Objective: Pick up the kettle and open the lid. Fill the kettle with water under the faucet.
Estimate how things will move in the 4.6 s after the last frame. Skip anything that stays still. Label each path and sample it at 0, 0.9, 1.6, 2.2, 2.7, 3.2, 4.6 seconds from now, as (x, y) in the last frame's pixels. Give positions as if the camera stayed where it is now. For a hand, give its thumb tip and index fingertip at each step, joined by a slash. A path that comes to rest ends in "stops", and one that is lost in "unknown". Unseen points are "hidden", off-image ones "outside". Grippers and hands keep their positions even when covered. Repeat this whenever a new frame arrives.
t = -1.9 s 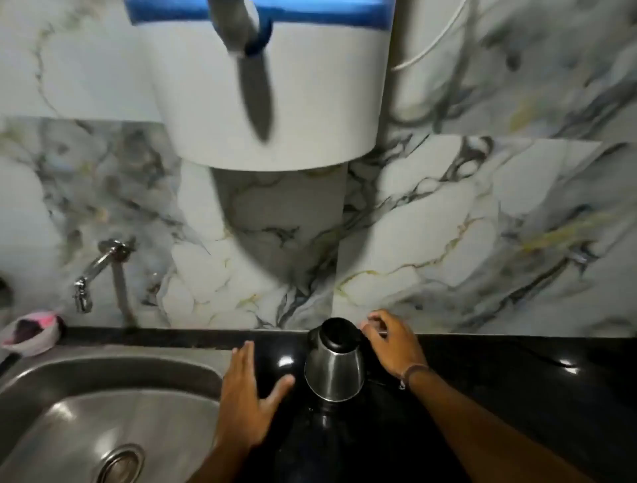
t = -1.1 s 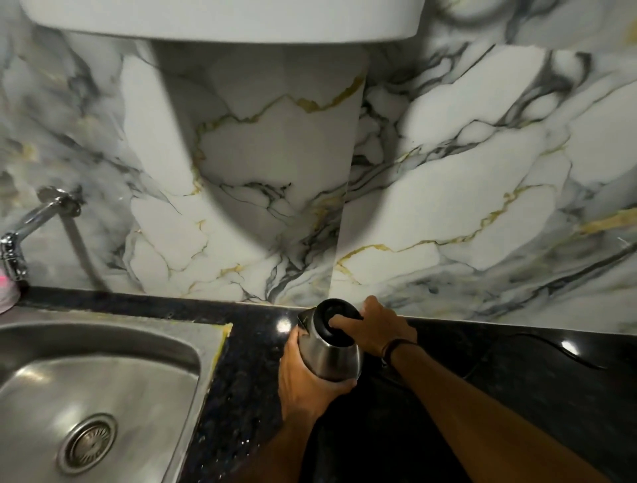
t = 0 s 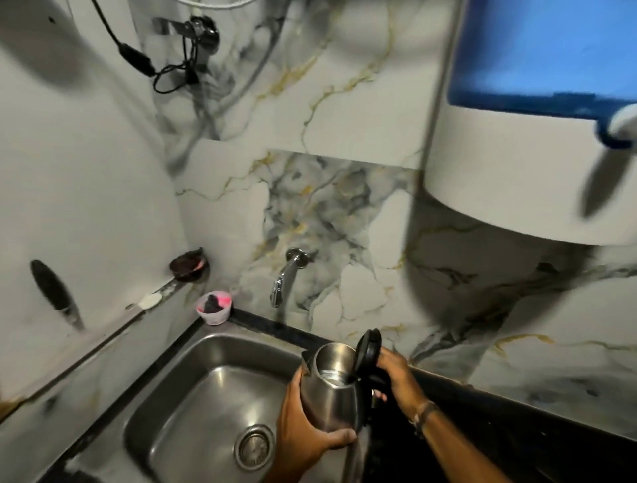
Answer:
steel electric kettle with black lid: (335, 389) (272, 356) (261, 347) (264, 347) (263, 350) stops
left hand: (357, 441)/(313, 360) (288, 298)/(265, 299) (283, 306)/(275, 298) (280, 306)/(281, 297) stops
right hand: (366, 354)/(362, 367) (301, 327)/(300, 339) (292, 318)/(291, 329) (294, 317)/(293, 328) (294, 320)/(293, 332) (292, 321)/(293, 335) (289, 325)/(286, 335)

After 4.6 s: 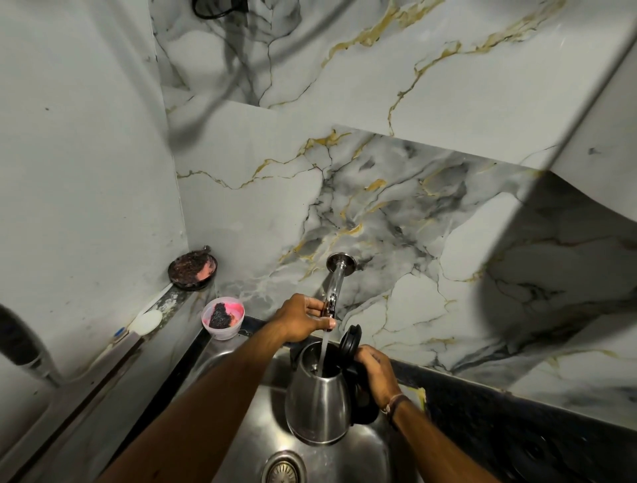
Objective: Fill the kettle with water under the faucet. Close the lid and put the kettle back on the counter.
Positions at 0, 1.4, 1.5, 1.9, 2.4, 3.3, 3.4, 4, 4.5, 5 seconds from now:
steel electric kettle with black lid: (321, 394) (322, 392) (322, 392) (322, 394) (331, 398) (506, 470) (540, 482) (630, 472) (596, 441) (581, 440)
left hand: (333, 327)/(330, 317) (334, 328)/(330, 316) (334, 327)/(328, 315) (341, 324)/(325, 315) (316, 332)/(293, 317) outside/(470, 424) outside/(501, 433) outside/(577, 424) outside/(555, 405) (602, 482)/(541, 407)
right hand: (351, 355)/(345, 365) (352, 352)/(347, 365) (353, 352)/(347, 364) (352, 355)/(349, 365) (362, 359)/(355, 371) (535, 433)/(525, 438) (557, 443)/(567, 468) outside (622, 405)/(624, 424) (609, 405)/(605, 421)

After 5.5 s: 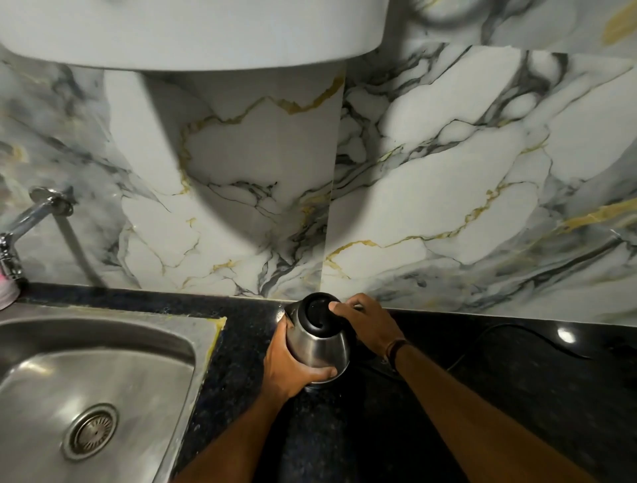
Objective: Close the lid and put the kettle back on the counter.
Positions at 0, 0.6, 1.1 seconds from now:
left hand: (336, 373)/(301, 313) (335, 378)/(304, 317) (336, 392)/(275, 313)
right hand: (332, 304)/(344, 315) (333, 307)/(345, 319) (344, 296)/(351, 298)

